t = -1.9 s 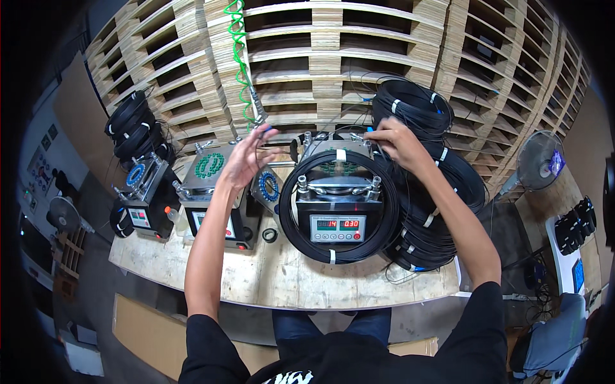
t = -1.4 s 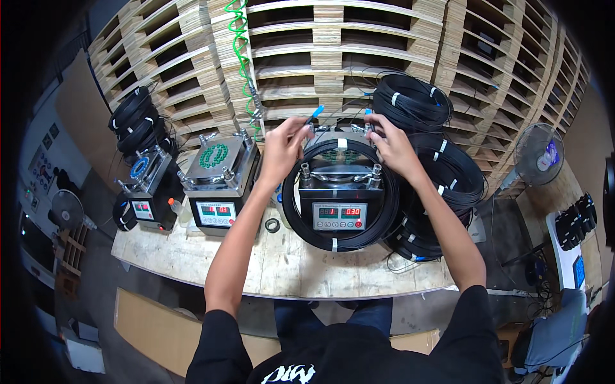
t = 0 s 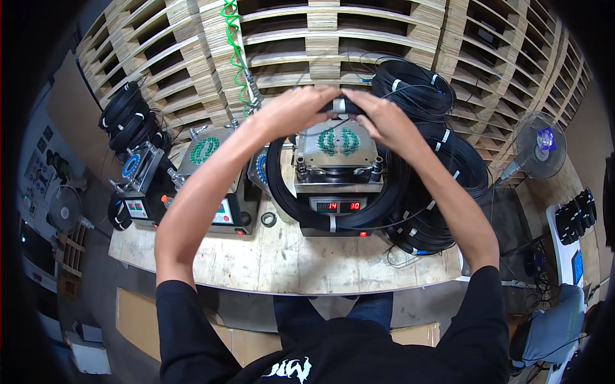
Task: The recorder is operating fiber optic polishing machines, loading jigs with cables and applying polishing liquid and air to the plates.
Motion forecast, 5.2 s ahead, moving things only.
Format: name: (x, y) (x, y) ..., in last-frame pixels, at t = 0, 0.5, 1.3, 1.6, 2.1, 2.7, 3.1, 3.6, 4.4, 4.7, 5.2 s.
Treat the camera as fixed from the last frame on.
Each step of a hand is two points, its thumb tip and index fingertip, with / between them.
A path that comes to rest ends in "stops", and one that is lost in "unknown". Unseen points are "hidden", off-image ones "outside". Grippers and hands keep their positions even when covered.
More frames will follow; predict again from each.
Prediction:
black fiber cable coil with white ties: (337, 165) (344, 291) (334, 297) (332, 294) (332, 289) stops
square metal polishing jig with green slots: (338, 143) (338, 143) (338, 143) (338, 143) (338, 143) (338, 143) (337, 143) (329, 108) (304, 106) (302, 106) (297, 108)
left hand: (334, 117)/(338, 94) (349, 213)/(349, 165) (331, 255)/(325, 244) (326, 251)/(323, 242) (326, 250)/(318, 243) (309, 196)/(307, 205) (311, 144)/(308, 140) (308, 134)/(306, 122) (297, 135)/(299, 136) (296, 139)/(297, 140) (246, 89)/(252, 83)
right hand: (359, 117)/(349, 92) (385, 207)/(373, 170) (339, 256)/(336, 245) (336, 254)/(341, 242) (343, 253)/(343, 243) (375, 192)/(371, 188) (359, 131)/(364, 137) (357, 90)/(356, 97) (330, 99)/(323, 80) (334, 111)/(321, 85) (362, 124)/(353, 116)

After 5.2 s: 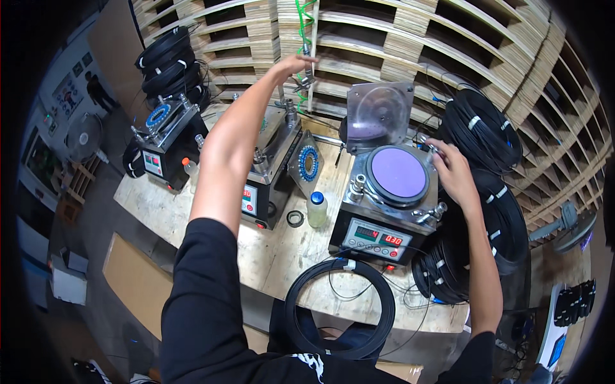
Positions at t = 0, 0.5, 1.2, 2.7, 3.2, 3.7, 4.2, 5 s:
metal air gun on green hose: (307, 75) (303, 54) (442, 165) (489, 146) (475, 155) (495, 214) (499, 220) (483, 201)
round purple polishing pad: (398, 173) (398, 173) (398, 173) (398, 173) (398, 173) (398, 173) (402, 173) (408, 142)
left hand: (312, 67)/(320, 62) (310, 36)/(316, 36) (380, 58)/(409, 79) (356, 141)/(358, 136) (356, 141)/(357, 135) (354, 137)/(351, 134) (402, 194)/(399, 179) (391, 148)/(407, 128)
right hand: (435, 155)/(428, 142) (456, 164)/(450, 153) (414, 177)/(377, 145) (455, 129)/(447, 103) (445, 152)/(436, 134) (475, 211)/(465, 189) (481, 223)/(475, 205) (458, 202)/(450, 180)

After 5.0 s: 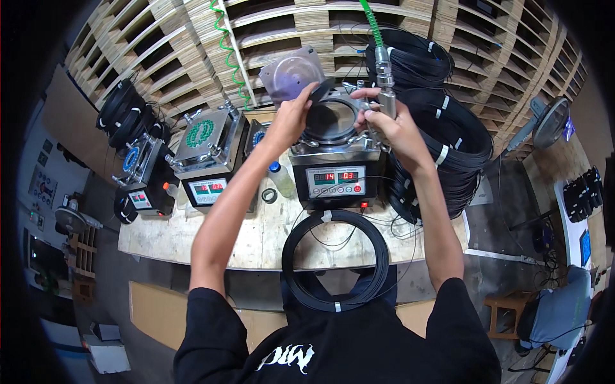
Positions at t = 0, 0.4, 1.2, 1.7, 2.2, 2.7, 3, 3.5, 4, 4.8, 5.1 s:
metal air gun on green hose: (385, 99) (359, 79) (373, 71) (397, 75) (339, 98) (200, 71) (202, 73) (223, 81) (236, 82) stops
round purple polishing pad: (321, 90) (312, 91) (315, 93) (330, 117) stops
clear plastic bottle with blue cap: (282, 180) (282, 180) (282, 180) (282, 180) (282, 180) (282, 180) (282, 180) (282, 180) (282, 180) (294, 109) (320, 108)
left hand: (309, 101)/(314, 80) (303, 96)/(305, 83) (307, 99)/(310, 87) (325, 136)/(336, 120) (329, 81)/(343, 73) (213, 42)/(216, 41) (210, 53)/(205, 54) (220, 65)/(218, 63) (268, 179)/(259, 162) (271, 118)/(287, 94) (311, 95)/(318, 94)
right hand: (369, 112)/(354, 98) (350, 88)/(339, 74) (366, 74)/(355, 63) (385, 82)/(375, 70) (341, 104)/(333, 112) (371, 123)/(367, 115) (376, 130)/(371, 124) (376, 131)/(372, 126) (374, 125)/(369, 120) (371, 127)/(366, 123) (371, 129)/(367, 124)

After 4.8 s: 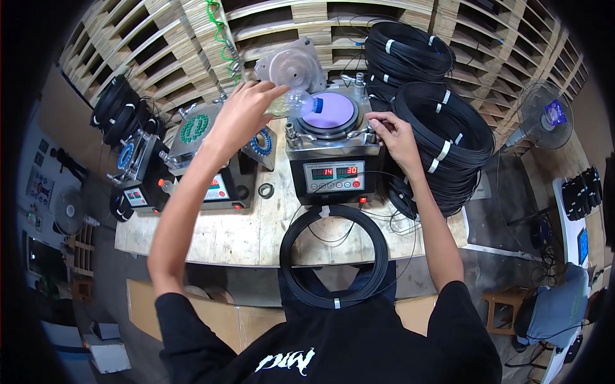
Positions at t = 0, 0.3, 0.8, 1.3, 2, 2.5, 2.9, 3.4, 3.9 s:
square metal polishing jig with green slots: (292, 69) (292, 69) (292, 69) (292, 69) (292, 69) (292, 69) (292, 69) (286, 74) (301, 78)
clear plastic bottle with blue cap: (293, 104) (319, 102) (310, 91) (316, 89) (314, 99) (263, 142) (270, 167) (273, 173) (273, 173)
left hand: (269, 113)/(285, 88) (310, 89)/(317, 88) (303, 80)/(304, 79) (310, 81)/(310, 79) (293, 94)/(304, 86) (275, 146)/(258, 138) (283, 173)/(265, 163) (274, 112)/(268, 102) (293, 95)/(293, 88)
right hand: (372, 123)/(366, 119) (372, 124)/(367, 119) (371, 125)/(366, 121) (371, 126)/(365, 122) (372, 124)/(367, 121) (374, 121)/(368, 117) (374, 120)/(369, 115) (372, 119)/(368, 120) (305, 47)/(310, 60)

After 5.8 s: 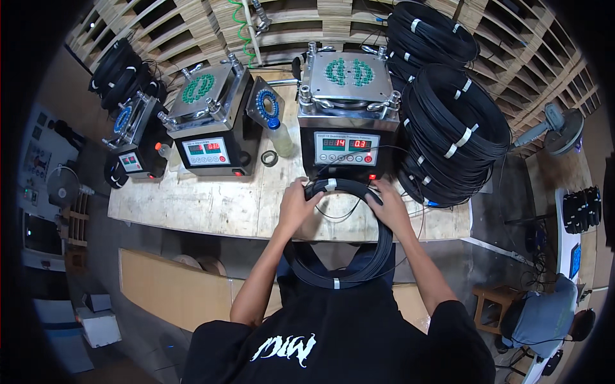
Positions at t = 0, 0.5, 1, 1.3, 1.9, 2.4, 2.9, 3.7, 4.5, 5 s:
black fiber cable coil with white ties: (338, 233) (332, 238) (239, 223) (193, 188) (155, 139) (171, 129) (182, 133) (168, 132) (184, 127) (185, 125)
left hand: (320, 193)/(305, 180) (310, 199)/(306, 185) (218, 170)/(210, 151) (184, 148)/(181, 125) (163, 99)/(164, 84) (178, 94)/(178, 75) (185, 98)/(189, 79) (151, 72)/(159, 62) (187, 71)/(194, 71) (193, 75)/(199, 71)
right hand: (370, 194)/(375, 181) (360, 204)/(362, 187) (294, 163)/(287, 136) (246, 131)/(242, 107) (195, 86)/(208, 69) (211, 83)/(225, 62) (227, 86)/(236, 74) (215, 72)/(223, 68) (224, 60)/(218, 57) (222, 63)/(219, 59)

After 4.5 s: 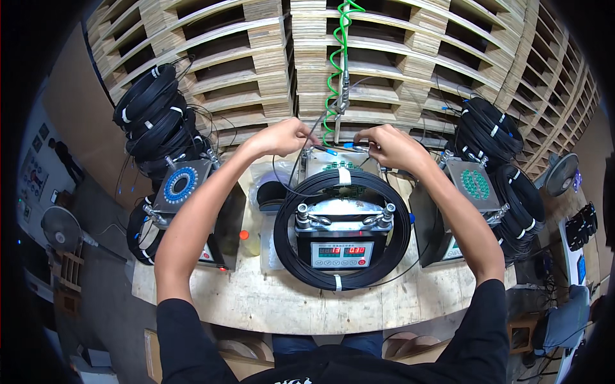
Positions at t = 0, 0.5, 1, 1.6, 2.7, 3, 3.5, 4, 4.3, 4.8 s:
left hand: (311, 145)/(315, 146) (326, 154)/(328, 149) (325, 154)/(325, 148) (327, 154)/(326, 148) (334, 159)/(337, 157) (340, 156)/(349, 153) (327, 123)/(331, 137) (296, 135)/(312, 139) (310, 129)/(326, 136) (306, 128)/(325, 138)
right hand: (372, 147)/(360, 141) (365, 150)/(357, 142) (359, 155)/(360, 151) (351, 156)/(353, 155) (364, 154)/(359, 155) (364, 157)/(355, 154) (396, 157)/(386, 144) (429, 202)/(423, 202) (390, 152)/(387, 142) (369, 135)/(364, 137)

